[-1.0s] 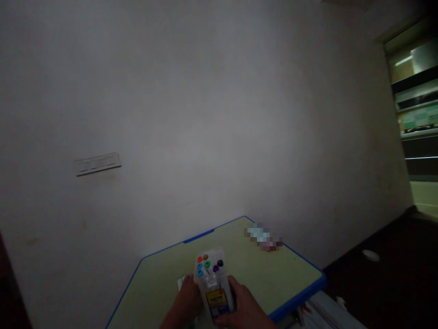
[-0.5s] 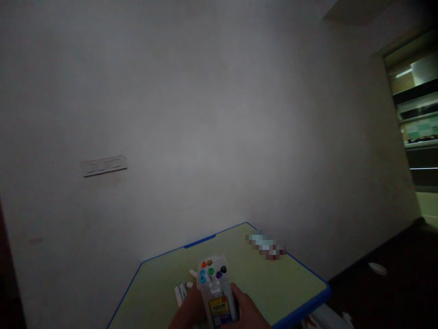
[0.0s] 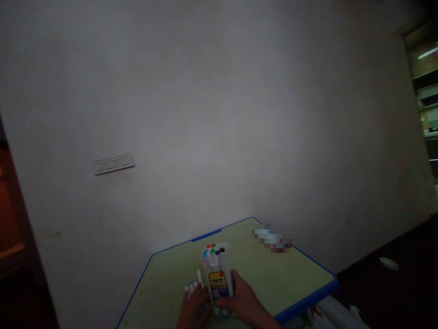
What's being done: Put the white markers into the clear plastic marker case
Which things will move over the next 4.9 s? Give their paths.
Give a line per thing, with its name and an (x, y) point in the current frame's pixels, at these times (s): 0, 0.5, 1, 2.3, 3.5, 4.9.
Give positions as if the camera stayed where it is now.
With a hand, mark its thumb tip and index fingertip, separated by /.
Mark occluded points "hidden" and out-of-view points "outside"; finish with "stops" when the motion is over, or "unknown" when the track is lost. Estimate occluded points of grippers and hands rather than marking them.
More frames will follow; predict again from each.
left hand: (206, 305)/(211, 293) (205, 309)/(208, 298) (210, 319)/(207, 302) (206, 321)/(203, 302) (204, 320)/(203, 301) outside/(193, 312)

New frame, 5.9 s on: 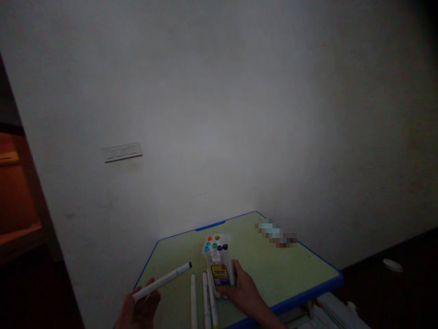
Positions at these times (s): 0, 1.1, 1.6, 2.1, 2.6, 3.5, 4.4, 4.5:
white marker with dark teal cap: (162, 281) (193, 237) (195, 232) (201, 222) (207, 233) (207, 238) (210, 240) (215, 242)
left hand: (135, 290)/(140, 291) (184, 251)/(189, 244) (189, 243)/(193, 248) (212, 235)/(211, 235) (214, 242)/(216, 240) (213, 240)/(213, 235) (209, 235)/(202, 222) (211, 237)/(210, 229)

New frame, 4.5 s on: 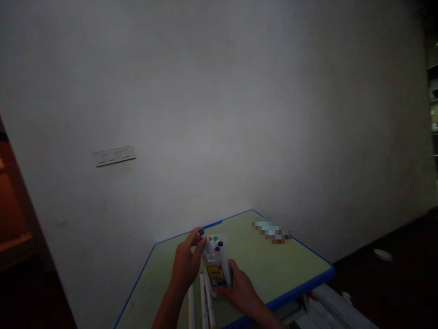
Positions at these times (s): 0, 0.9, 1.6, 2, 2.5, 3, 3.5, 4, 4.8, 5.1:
left hand: (206, 239)/(205, 231) (188, 273)/(189, 266) (206, 297)/(205, 283) (206, 296)/(205, 288) (203, 294)/(205, 287) (203, 296)/(206, 291) (205, 299)/(208, 298) (206, 299)/(209, 289) stops

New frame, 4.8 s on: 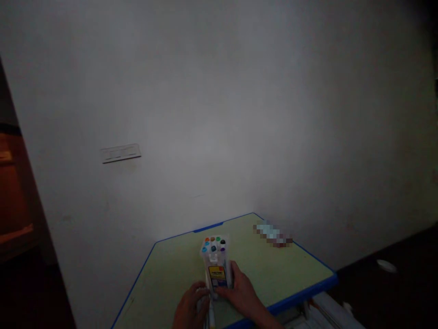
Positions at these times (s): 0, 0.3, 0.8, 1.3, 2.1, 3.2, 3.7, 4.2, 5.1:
left hand: (206, 299)/(210, 292) (206, 299)/(209, 289) (207, 299)/(211, 293) (208, 300)/(211, 291) (206, 301)/(210, 293) (208, 299)/(213, 290) (208, 295)/(215, 292) (204, 293)/(209, 292) (188, 306)/(190, 296)

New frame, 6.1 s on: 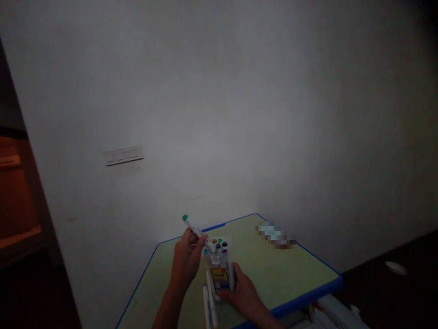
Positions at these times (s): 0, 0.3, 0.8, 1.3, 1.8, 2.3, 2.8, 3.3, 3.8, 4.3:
white marker with green cap: (199, 233) (210, 236) (212, 239) (208, 251) stops
white marker with purple cap: (207, 308) (207, 308) (207, 308) (207, 308) (202, 303) (191, 298) (191, 304) (198, 306) (197, 299) (190, 290)
left hand: (205, 236)/(203, 236) (213, 244)/(214, 244) (212, 247)/(208, 224) (203, 262)/(205, 255) (203, 304)/(203, 296) (195, 298)/(194, 285) (192, 307)/(194, 295) (198, 312)/(198, 301) (202, 298)/(202, 290) (191, 291)/(193, 284)

